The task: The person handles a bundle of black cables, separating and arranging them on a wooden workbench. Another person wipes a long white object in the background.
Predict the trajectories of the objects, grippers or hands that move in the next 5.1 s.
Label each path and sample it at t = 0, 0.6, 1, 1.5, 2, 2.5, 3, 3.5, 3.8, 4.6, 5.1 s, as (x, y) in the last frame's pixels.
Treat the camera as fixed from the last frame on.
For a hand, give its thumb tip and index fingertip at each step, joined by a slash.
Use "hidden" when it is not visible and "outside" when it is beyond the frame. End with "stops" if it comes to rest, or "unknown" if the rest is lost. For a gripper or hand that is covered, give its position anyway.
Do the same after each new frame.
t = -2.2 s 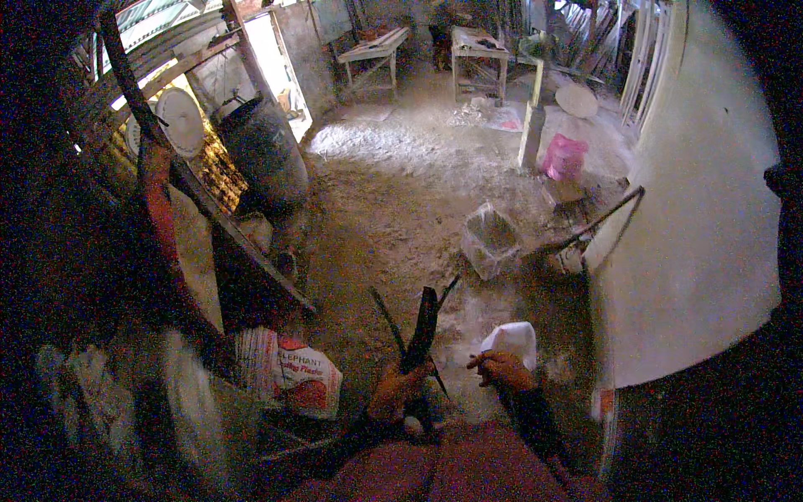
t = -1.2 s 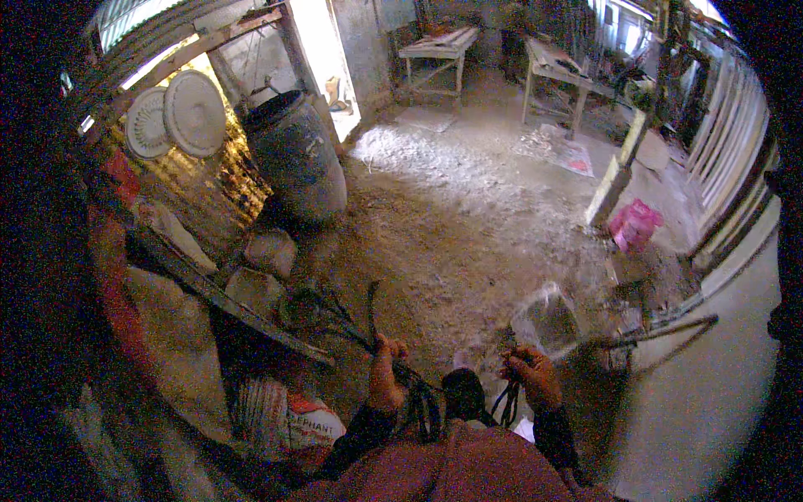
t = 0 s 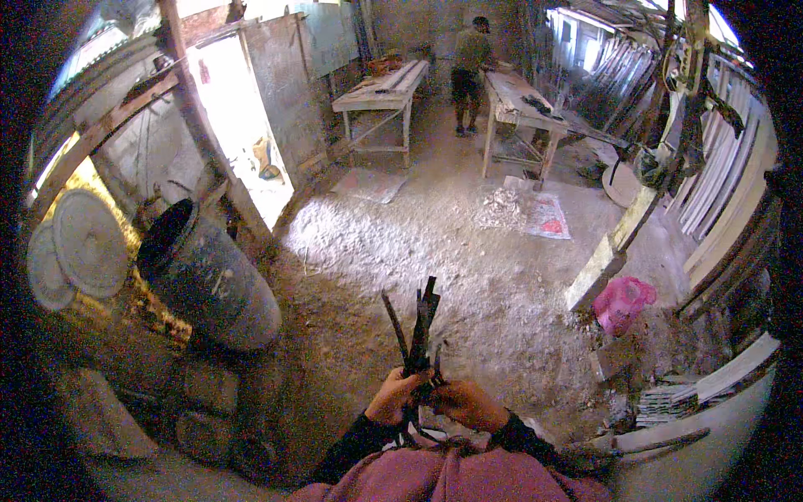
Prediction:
bundle of black cables: (417, 361) (465, 258) (487, 218) (520, 193) (507, 162) (515, 146) (534, 131) (573, 150) (592, 141) (591, 129) (583, 118)
flat black cable: hidden hidden hidden hidden hidden (530, 150) (557, 131) (588, 146) (603, 144) (606, 132) (597, 117)
left hand: (428, 368)/(430, 371) (473, 259)/(479, 265) (492, 216)/(497, 222) (529, 203)/(532, 200) (512, 168)/(513, 169) (520, 150)/(519, 152) (541, 134)/(539, 134) (575, 152)/(575, 154) (594, 142)/(594, 145) (595, 129)/(592, 133) (587, 119)/(586, 121)
right hand: (436, 406)/(428, 397) (493, 300)/(487, 301) (559, 248)/(551, 246) (541, 194)/(533, 199) (523, 151)/(518, 153) (542, 155)/(539, 154) (565, 135)/(564, 138) (592, 148)/(589, 152) (606, 147)/(604, 151) (615, 133)/(614, 134) (606, 117)/(605, 118)

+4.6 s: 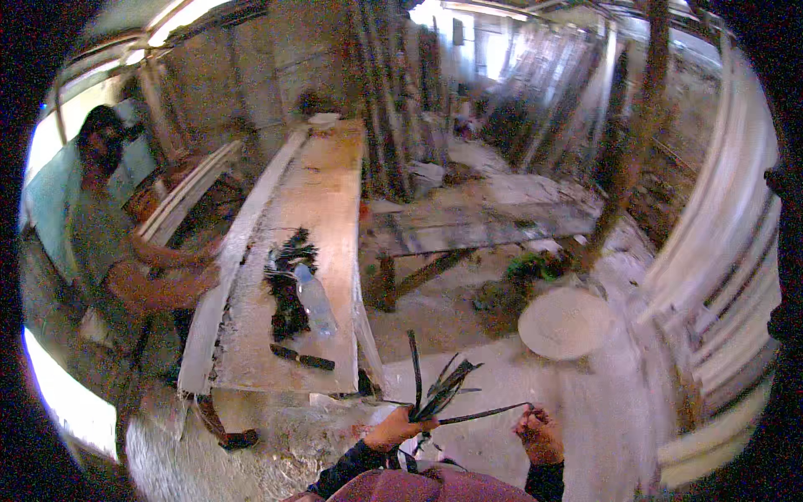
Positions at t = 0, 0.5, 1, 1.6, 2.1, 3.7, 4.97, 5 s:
bundle of black cables: (424, 409) (416, 338) (383, 241) (298, 235) (299, 273) (312, 218) stops
looped black cable: hidden hidden hidden hidden (399, 192) (325, 213) stops
flat black cable: (487, 413) (472, 302) (470, 215) (423, 177) (406, 172) (331, 168) (354, 222) (353, 222)
left hand: (437, 422)/(426, 425) (432, 324)/(427, 332) (394, 215)/(392, 221) (314, 203)/(310, 212) (309, 240)/(282, 247) (324, 190)/(309, 185) (339, 237)/(334, 239) (337, 238)/(333, 240)
right hand: (530, 414)/(527, 408) (510, 296)/(506, 294) (474, 208)/(475, 209) (419, 168)/(420, 168) (395, 163)/(394, 162) (329, 169)/(328, 170) (364, 202)/(363, 209) (364, 202)/(363, 208)

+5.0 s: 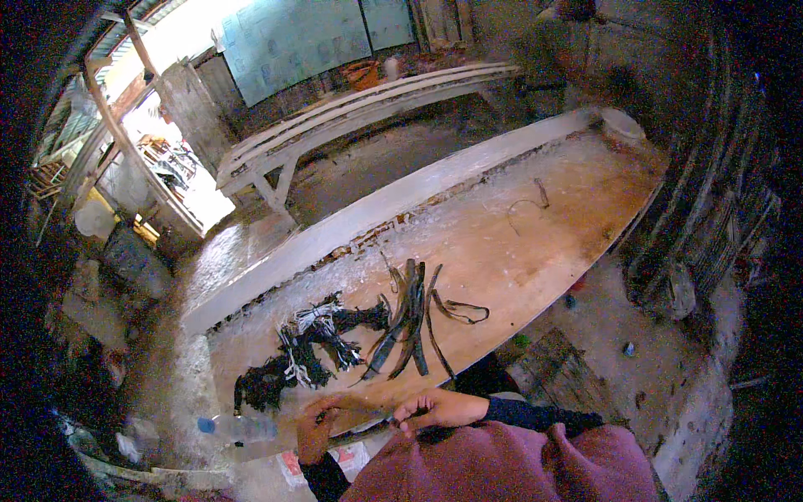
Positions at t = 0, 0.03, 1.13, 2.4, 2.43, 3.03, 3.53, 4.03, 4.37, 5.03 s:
flat black cable: (366, 424) (366, 423) (383, 383) (389, 367) (389, 368) hidden hidden hidden hidden (579, 316)
left hand: (339, 410)/(338, 401) (337, 408)/(337, 399) (375, 393)/(374, 380) (398, 380)/(395, 370) (397, 380)/(396, 372) (371, 406)/(368, 397) (361, 373)/(359, 363) (402, 332)/(399, 324) (447, 334)/(439, 325) (550, 345)/(551, 334)
right hand: (406, 429)/(397, 430) (405, 428)/(396, 429) (409, 397)/(401, 398) (399, 363)/(396, 365) (399, 363)/(395, 365) (361, 408)/(357, 407) (385, 381)/(386, 383) (457, 331)/(459, 333) (505, 320)/(503, 322) (605, 296)/(600, 293)

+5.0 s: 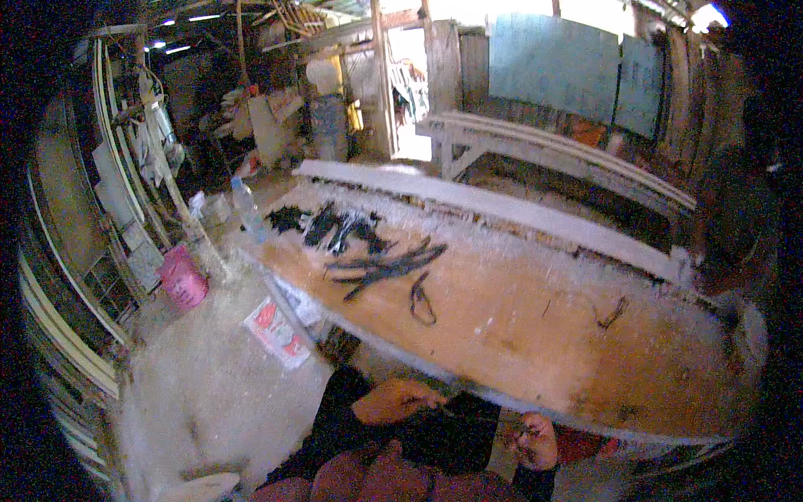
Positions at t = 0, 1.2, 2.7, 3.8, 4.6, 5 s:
flat black cable: (474, 418) (319, 362) hidden (341, 378) (320, 399) (373, 388)
thin black cable: hidden hidden hidden hidden (413, 255) (400, 292)
left hand: (423, 402)/(439, 398) (316, 375)/(320, 376) (305, 376)/(307, 377) (318, 359)/(320, 357) (319, 393)/(320, 395) (370, 388)/(369, 391)
right hand: (518, 437)/(522, 430) (336, 377)/(340, 380) unknown

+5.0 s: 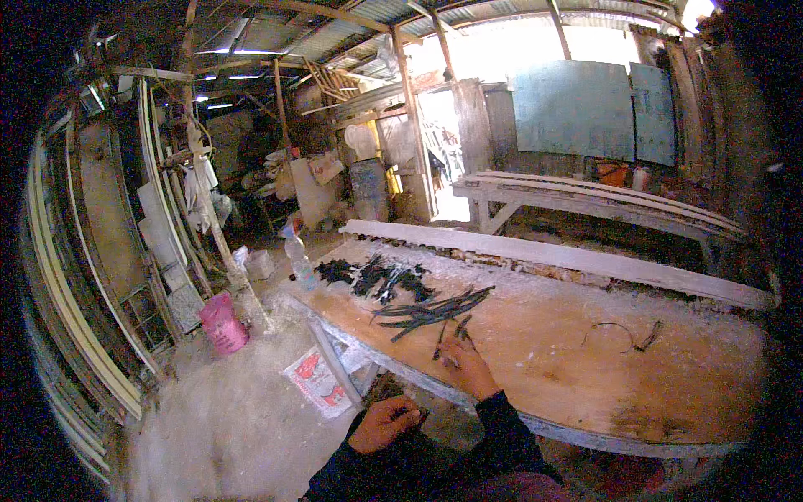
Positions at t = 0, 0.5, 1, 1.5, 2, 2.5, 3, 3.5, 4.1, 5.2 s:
flat black cable: (418, 414) (513, 379) (566, 345) (565, 319) (537, 317) (527, 300) (546, 283) (554, 313) stops
left hand: (415, 414)/(413, 418) (473, 351)/(466, 354) (500, 303)/(497, 302) (541, 316)/(545, 315) (532, 307)/(534, 309) (485, 282)/(487, 284) (499, 286)/(500, 289) (546, 314)/(547, 318) (550, 323)/(550, 322) (541, 311)/(549, 323)
right hand: (439, 363)/(444, 344) (554, 414)/(541, 428) (639, 394)/(638, 398) (607, 307)/(610, 310) (560, 311)/(561, 310) (567, 313)/(565, 312) (601, 311)/(595, 311) (560, 312)/(558, 315) stops

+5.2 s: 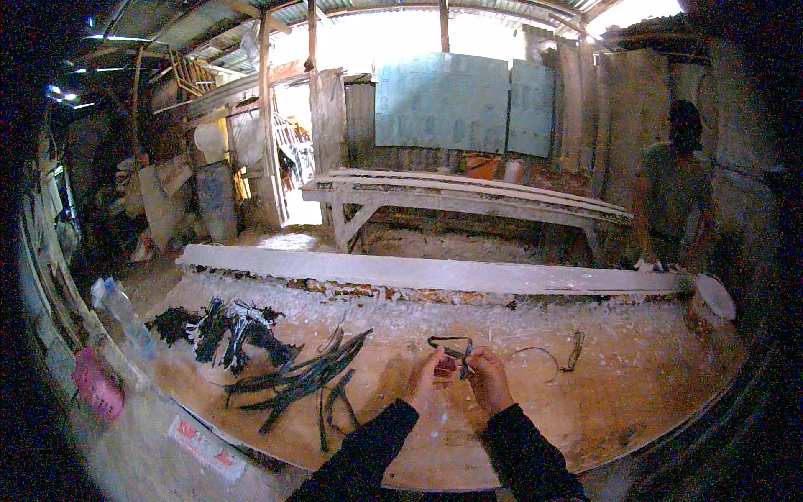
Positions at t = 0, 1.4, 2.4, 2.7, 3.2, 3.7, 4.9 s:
flat black cable: (453, 348) (429, 355) (425, 361) (424, 360) (422, 361) (440, 344) (433, 342)
left hand: (439, 352)/(451, 363) (411, 337)/(424, 340) (400, 333)/(413, 335) (397, 331)/(410, 330) (390, 327)/(404, 324) (432, 347)/(438, 351) (438, 350)/(439, 355)
right hand: (471, 358)/(473, 357) (451, 381)/(451, 382) (446, 383)/(449, 384) (445, 383)/(446, 383) (442, 385)/(442, 386) (451, 371)/(449, 373) (444, 379)/(441, 363)

